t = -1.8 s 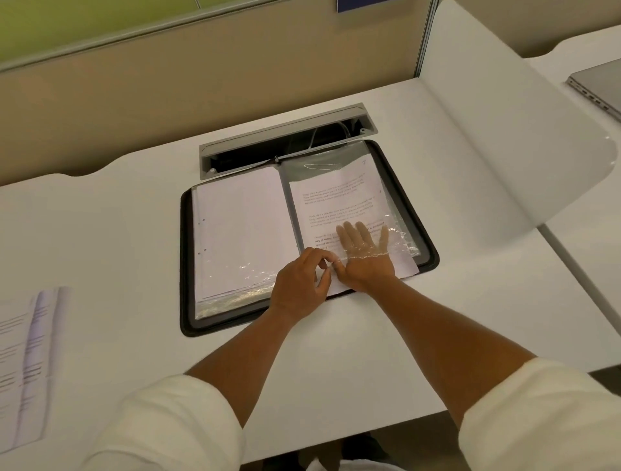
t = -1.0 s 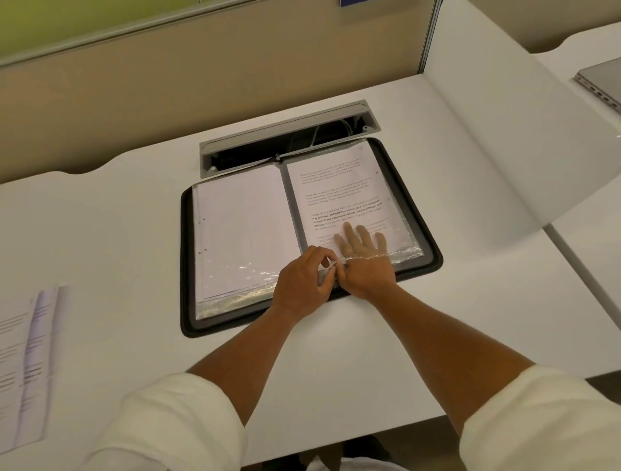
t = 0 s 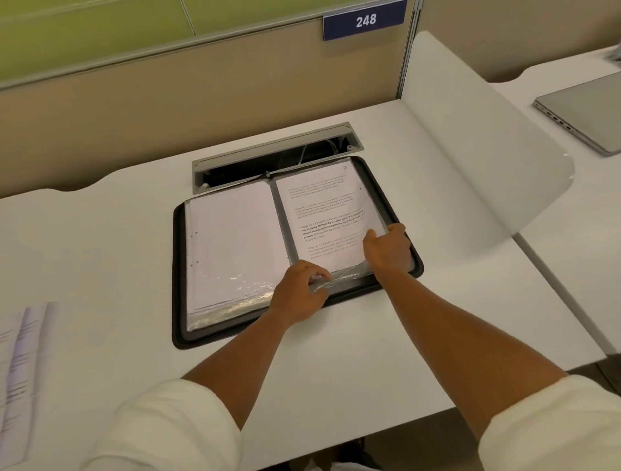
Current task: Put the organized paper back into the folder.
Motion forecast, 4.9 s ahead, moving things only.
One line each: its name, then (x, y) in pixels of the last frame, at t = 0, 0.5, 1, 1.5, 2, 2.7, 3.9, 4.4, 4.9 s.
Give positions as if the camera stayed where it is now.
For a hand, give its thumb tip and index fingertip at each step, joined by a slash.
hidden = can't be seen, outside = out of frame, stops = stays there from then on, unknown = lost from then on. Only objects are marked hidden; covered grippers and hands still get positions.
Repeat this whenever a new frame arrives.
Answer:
printed white paper: (328, 216) (293, 206) (236, 224) (233, 244) stops
clear plastic sleeve: (332, 219) (295, 211) (239, 230) (234, 250) stops
printed white paper: (7, 354) (7, 354) (7, 354) (7, 354) (7, 354) outside (36, 312) (212, 293) (322, 329)
left hand: (327, 290)/(331, 280) (265, 213)/(288, 231) (227, 250)/(225, 252) (131, 302)/(133, 290) (28, 362)/(6, 358) outside (92, 276)/(74, 271) (195, 265)/(190, 256) (276, 306)/(276, 293)
right hand: (373, 231)/(390, 229) (292, 218)/(293, 221) (221, 244)/(224, 254) (170, 282)/(174, 282) (58, 342)/(66, 336) outside/(13, 369) (158, 255)/(147, 254) (267, 248)/(265, 247) (350, 247)/(348, 254)

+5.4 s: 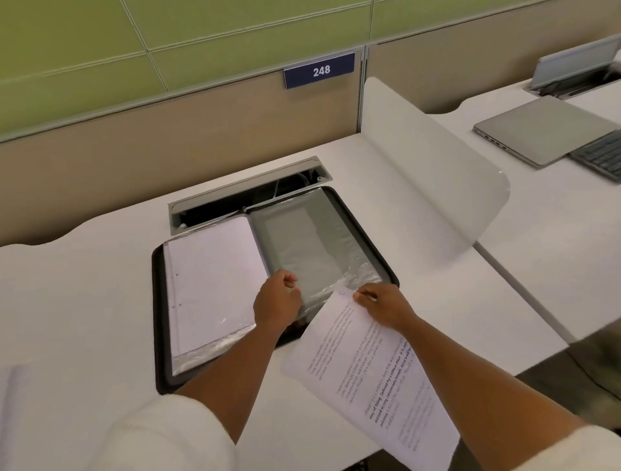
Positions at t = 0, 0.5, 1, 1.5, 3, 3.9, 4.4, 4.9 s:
printed white paper: (374, 379) (385, 376) (375, 370) (368, 363) (366, 342) (343, 315) (333, 297) (325, 281)
left hand: (293, 289)/(297, 281) (314, 287)/(318, 289) (303, 282)/(313, 281) (328, 301)/(315, 283) (297, 311)/(302, 296) (298, 312)/(297, 300) stops
right hand: (356, 294)/(356, 299) (359, 299)/(358, 308) (355, 293)/(357, 304) (367, 278)/(368, 294) (303, 311)/(306, 287) (309, 310)/(311, 295) (313, 309)/(315, 293) (311, 296)/(314, 284)

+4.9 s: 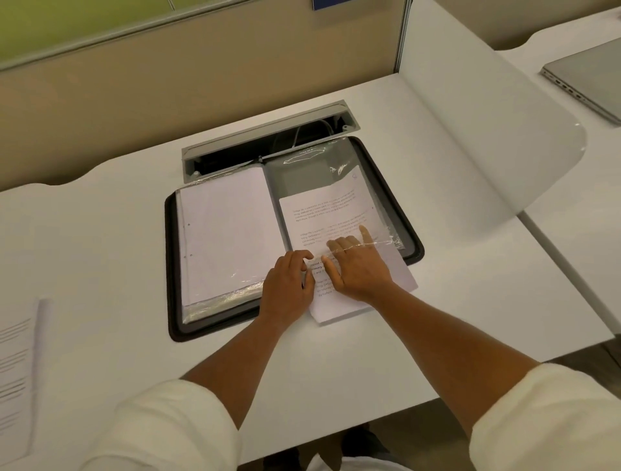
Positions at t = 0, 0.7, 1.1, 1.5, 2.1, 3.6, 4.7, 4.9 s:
printed white paper: (342, 243) (328, 213) (326, 207) (323, 200) (323, 200) (228, 234) stops
clear plastic sleeve: (330, 199) (330, 200) (331, 201) (330, 203) (328, 204) (229, 241) stops
printed white paper: (17, 381) (17, 381) (17, 381) (17, 381) (17, 381) (17, 381) (8, 388) (41, 361)
left hand: (310, 271)/(309, 259) (309, 274)/(309, 262) (309, 274)/(309, 259) (313, 266)/(308, 260) (312, 273)/(311, 268) (127, 299)/(134, 300) (33, 358)/(29, 363) (50, 339)/(47, 342)
right hand: (324, 258)/(329, 245) (318, 259)/(323, 233) (321, 262)/(326, 241) (332, 259)/(343, 257) (376, 226)/(392, 226) (119, 294)/(123, 291) (22, 351)/(29, 349) (34, 331)/(33, 331)

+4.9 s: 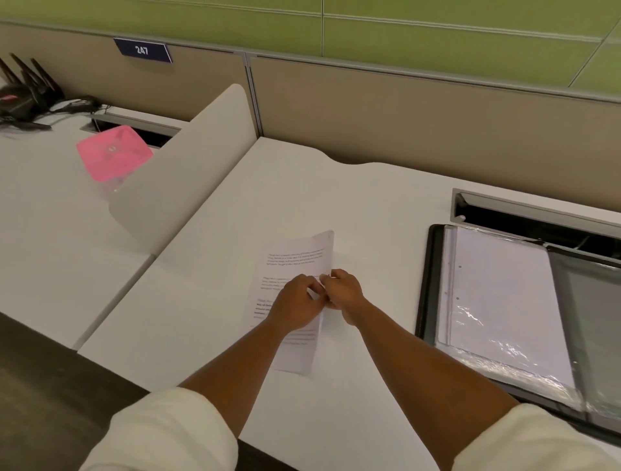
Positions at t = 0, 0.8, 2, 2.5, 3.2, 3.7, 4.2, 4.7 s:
printed white paper: (289, 296) (423, 335) outside outside outside outside outside outside
left hand: (329, 293)/(323, 293) (389, 277)/(368, 268) (550, 380)/(551, 378) (581, 395)/(572, 396) outside outside outside outside
right hand: (324, 280)/(318, 278) (483, 313)/(471, 312) outside outside outside outside outside outside

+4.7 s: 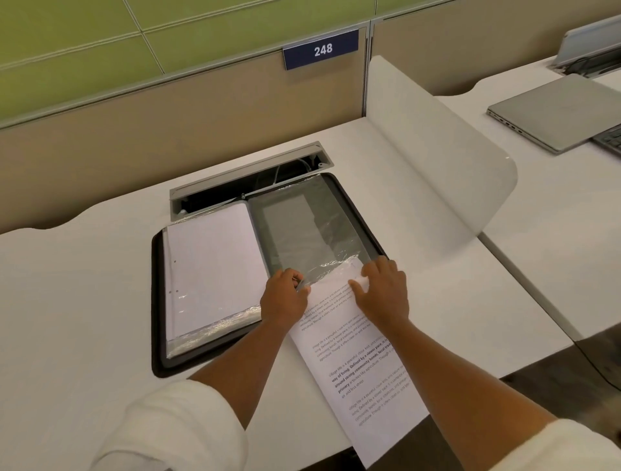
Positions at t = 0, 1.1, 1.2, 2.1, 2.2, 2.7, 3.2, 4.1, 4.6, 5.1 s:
printed white paper: (361, 357) (362, 347) (362, 347) (346, 335) (345, 335) (342, 331) (342, 326) (329, 289) (324, 277) (320, 267)
left hand: (308, 285)/(303, 280) (290, 296)/(291, 260) (294, 293)/(291, 263) (289, 290)/(286, 279) (289, 291)/(287, 280) (291, 296)/(292, 286) (294, 296)/(294, 284) (297, 296)/(293, 280) stops
right hand: (353, 283)/(364, 278) (309, 324)/(307, 292) (308, 324)/(306, 292) (293, 307)/(301, 277) (289, 313)/(293, 283) (290, 306)/(291, 284) (304, 307)/(314, 293) (300, 288)/(304, 267) (298, 291)/(304, 273) (306, 292)/(311, 279)

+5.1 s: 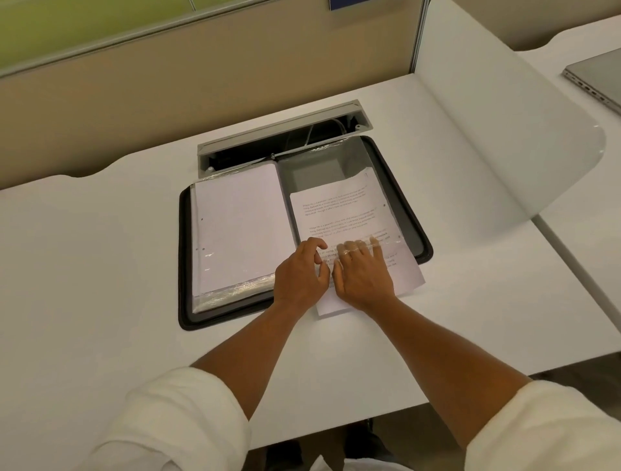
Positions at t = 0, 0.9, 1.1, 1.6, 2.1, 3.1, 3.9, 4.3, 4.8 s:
printed white paper: (351, 238) (342, 207) (340, 207) (339, 199) (337, 200) (336, 202) (327, 204) (262, 173) (238, 217)
clear plastic sleeve: (338, 194) (340, 197) (340, 198) (341, 201) (340, 204) (340, 207) (331, 209) (267, 182) (240, 224)
left hand: (328, 264)/(324, 247) (327, 265)/(326, 248) (325, 266)/(325, 249) (327, 264)/(326, 253) (325, 272)/(326, 257) (292, 267)/(286, 253) (264, 258)/(256, 249) (233, 229)/(241, 247) (217, 241)/(215, 245)
right hand: (333, 263)/(340, 250) (330, 254)/(338, 230) (333, 257)/(342, 245) (331, 258)/(336, 234) (342, 268)/(349, 271) (369, 234)/(375, 219) (361, 215)/(364, 224) (266, 201)/(268, 200) (228, 244)/(228, 246)

